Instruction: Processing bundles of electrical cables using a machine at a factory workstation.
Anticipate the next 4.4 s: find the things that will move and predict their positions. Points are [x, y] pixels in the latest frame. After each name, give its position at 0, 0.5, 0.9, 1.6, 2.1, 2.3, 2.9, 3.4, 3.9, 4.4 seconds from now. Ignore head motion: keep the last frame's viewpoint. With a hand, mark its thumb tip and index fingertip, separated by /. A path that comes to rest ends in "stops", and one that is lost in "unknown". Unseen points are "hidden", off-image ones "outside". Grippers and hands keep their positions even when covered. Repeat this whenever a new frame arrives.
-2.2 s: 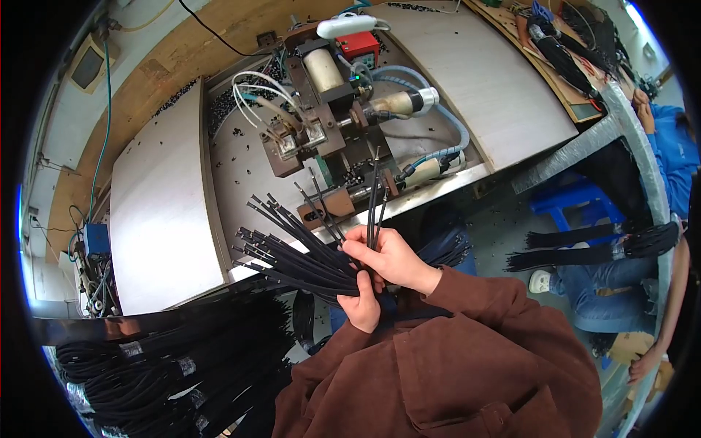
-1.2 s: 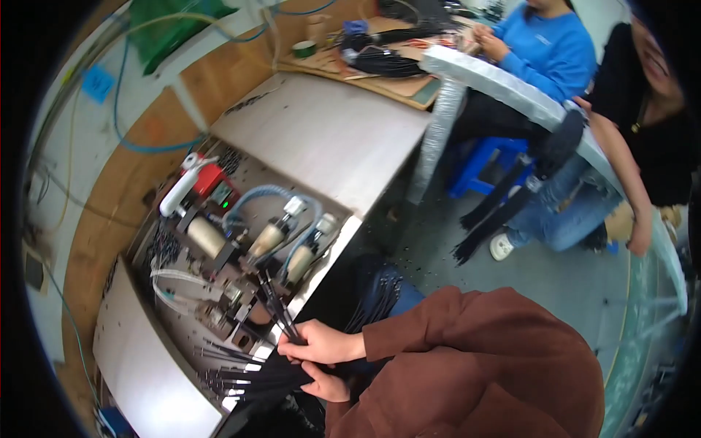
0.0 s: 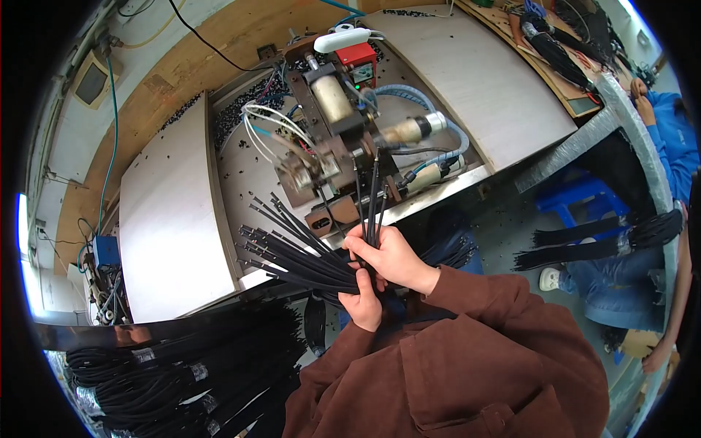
bundle of black cables: [310, 263] [322, 275] [315, 269] [321, 274] [315, 268] [315, 267] [322, 276] [319, 278] [318, 276] [321, 281]
small bunch of black cables: [371, 216] [390, 239] [380, 226] [386, 234] [377, 226] [376, 223] [395, 239] [389, 234] [382, 231] [392, 236]
left hand: [360, 270]/[363, 263] [374, 279]/[375, 271] [368, 276]/[371, 269] [374, 278]/[373, 266] [370, 278]/[367, 265] [370, 277]/[368, 265] [375, 280]/[375, 270] [373, 284]/[376, 276] [371, 281]/[375, 275] [378, 288]/[377, 275]
right hand: [350, 241]/[348, 247] [362, 262]/[360, 260] [356, 249]/[354, 255] [358, 261]/[356, 258] [356, 249]/[353, 255] [355, 247]/[352, 253] [366, 258]/[362, 257] [365, 255]/[363, 265] [360, 256]/[358, 264] [365, 257]/[365, 260]

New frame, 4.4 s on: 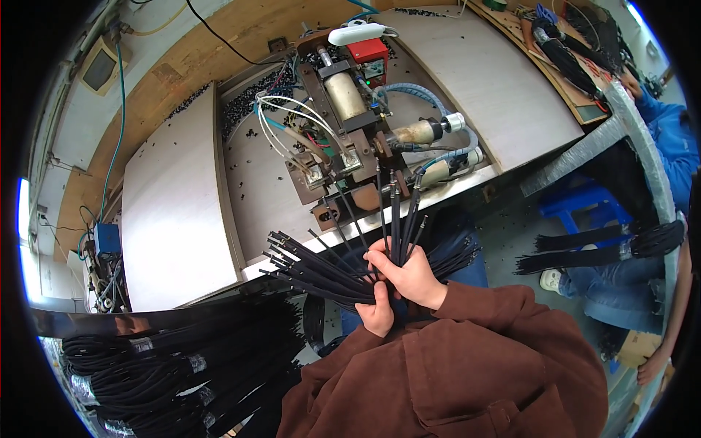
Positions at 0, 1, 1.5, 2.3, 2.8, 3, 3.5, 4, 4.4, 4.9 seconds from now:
bundle of black cables: [325, 276] [326, 267] [315, 256] [318, 253] [307, 240] [307, 242] [303, 268] [349, 261] [402, 240] [405, 236]
small bunch of black cables: [400, 233] [395, 226] [383, 214] [396, 214] [383, 202] [383, 203] [410, 235] hidden hidden hidden
left hand: [382, 285]/[382, 271] [380, 276]/[383, 270] [372, 266]/[374, 260] [373, 266]/[377, 261] [359, 256]/[366, 248] [359, 257]/[366, 249] [351, 268]/[359, 268] [390, 274]/[393, 283] [417, 293]/[409, 288] [418, 291]/[410, 285]
right hand: [372, 252]/[371, 256] [367, 254]/[364, 255] [360, 233]/[357, 239] [366, 243]/[363, 245] [355, 225]/[352, 231] [355, 225]/[352, 231] [386, 251]/[384, 255] [422, 282]/[419, 273] [392, 253]/[387, 258] [387, 248]/[406, 265]

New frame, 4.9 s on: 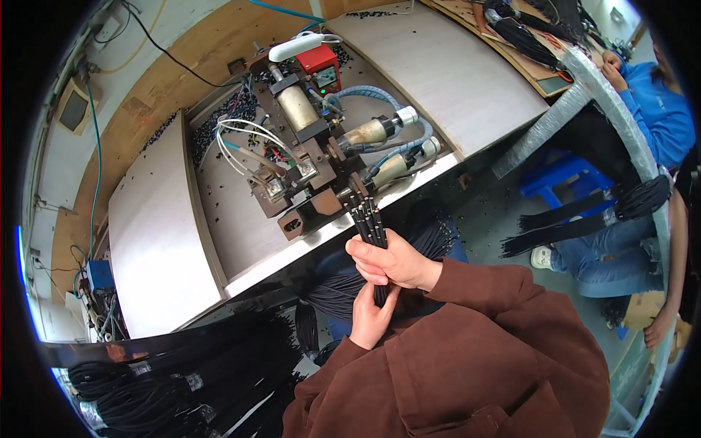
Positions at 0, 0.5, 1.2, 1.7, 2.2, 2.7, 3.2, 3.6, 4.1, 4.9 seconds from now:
bundle of black cables: [372, 235] [308, 258] [294, 262] [298, 259] [300, 260] [297, 256] [298, 264] [291, 263] [295, 257] [292, 253]
small bunch of black cables: hidden hidden hidden hidden [357, 222] [352, 216] [346, 225] [344, 223] [346, 210] [336, 207]
left hand: [397, 289]/[388, 283] [355, 280]/[362, 277] [342, 277]/[344, 269] [343, 276]/[344, 266] [345, 277]/[346, 267] [344, 273]/[344, 268] [345, 274]/[345, 268] [338, 275]/[341, 259] [338, 269]/[339, 259] [335, 267]/[331, 253]
right hand: [350, 249]/[374, 264] [344, 279]/[342, 267] [336, 256]/[334, 260] [332, 258]/[331, 260] [333, 254]/[335, 261] [329, 253]/[331, 258] [335, 261]/[333, 261] [332, 254]/[332, 254] [331, 246]/[330, 252] [322, 242]/[323, 249]

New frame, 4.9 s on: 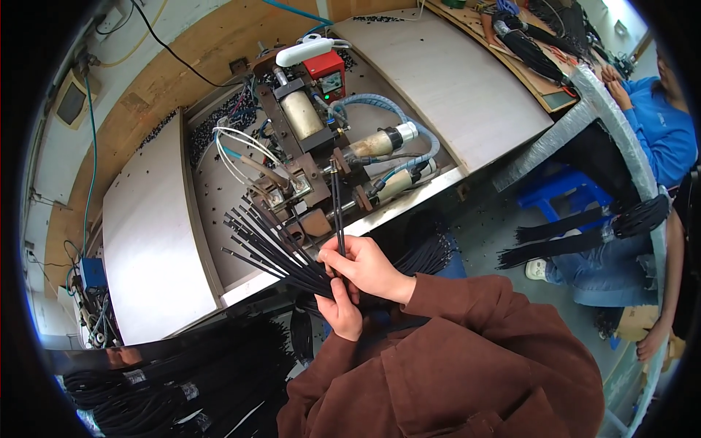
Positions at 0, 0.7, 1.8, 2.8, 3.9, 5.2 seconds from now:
bundle of black cables: [291, 264] [295, 272] [305, 277] [305, 272] [310, 278] [308, 277]
small bunch of black cables: [338, 219] [350, 229] [358, 238] [358, 239] [364, 243] [357, 241]
left hand: [335, 279]/[331, 265] [341, 285]/[345, 279] [351, 293]/[355, 287] [348, 290]/[358, 284] stops
right hand: [324, 255]/[324, 261] [331, 260]/[330, 266] [337, 269]/[336, 273] [336, 264]/[334, 265] [339, 274]/[337, 274] [337, 266]/[335, 265]

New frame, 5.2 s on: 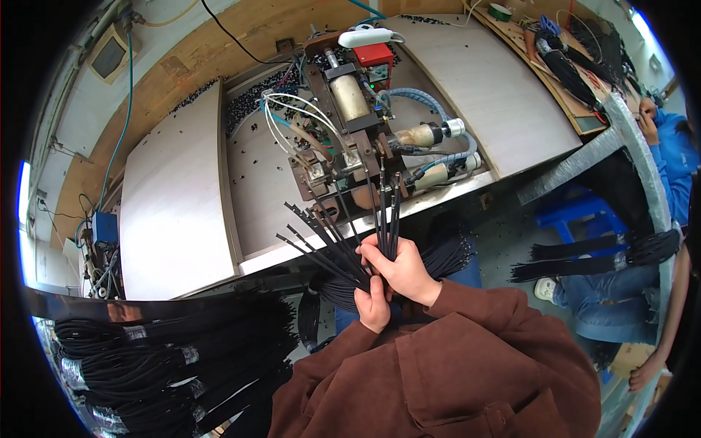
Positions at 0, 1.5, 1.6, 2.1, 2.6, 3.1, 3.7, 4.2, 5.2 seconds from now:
bundle of black cables: [332, 256] [332, 256] [332, 256] [333, 258] [320, 237] [320, 230] [326, 240] [323, 235] [330, 247]
small bunch of black cables: [388, 227] [386, 219] [386, 219] [393, 225] [381, 202] [374, 203] [388, 210] [380, 204] [388, 217]
left hand: [373, 275]/[385, 273] [373, 275]/[383, 271] [373, 273]/[383, 271] [375, 275]/[384, 273] [359, 258]/[369, 256] [357, 257]/[371, 253] [362, 265]/[376, 257] [358, 258]/[373, 257] [366, 272]/[380, 262]
right hand: [365, 248]/[362, 248] [364, 244]/[362, 249] [364, 243]/[362, 248] [363, 260]/[362, 261] [356, 229]/[353, 235] [350, 234]/[348, 240] [363, 236]/[360, 238] [355, 232]/[353, 237] [364, 246]/[362, 250]

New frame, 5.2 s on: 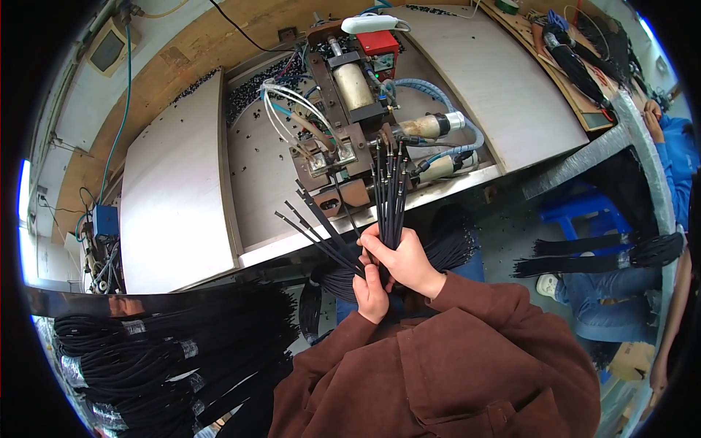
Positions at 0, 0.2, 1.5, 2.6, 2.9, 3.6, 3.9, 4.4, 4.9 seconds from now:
small bunch of black cables: [391, 209] [390, 209] [384, 213] [379, 204] [395, 208] [382, 205] [394, 209] [397, 199] [383, 191]
left hand: [367, 265]/[382, 255] [367, 263]/[385, 258] [371, 263]/[386, 254] [363, 255]/[376, 248] [372, 261]/[379, 245] [368, 256]/[384, 254] [373, 263]/[387, 255] [367, 251]/[371, 232] [358, 247]/[363, 225]
right hand: [365, 239]/[364, 243] [364, 239]/[362, 242] [363, 250]/[364, 252] [354, 238]/[355, 240] [366, 238]/[364, 241] [359, 239]/[357, 241] [365, 244]/[363, 245] [364, 230]/[361, 233] [355, 221]/[352, 226]

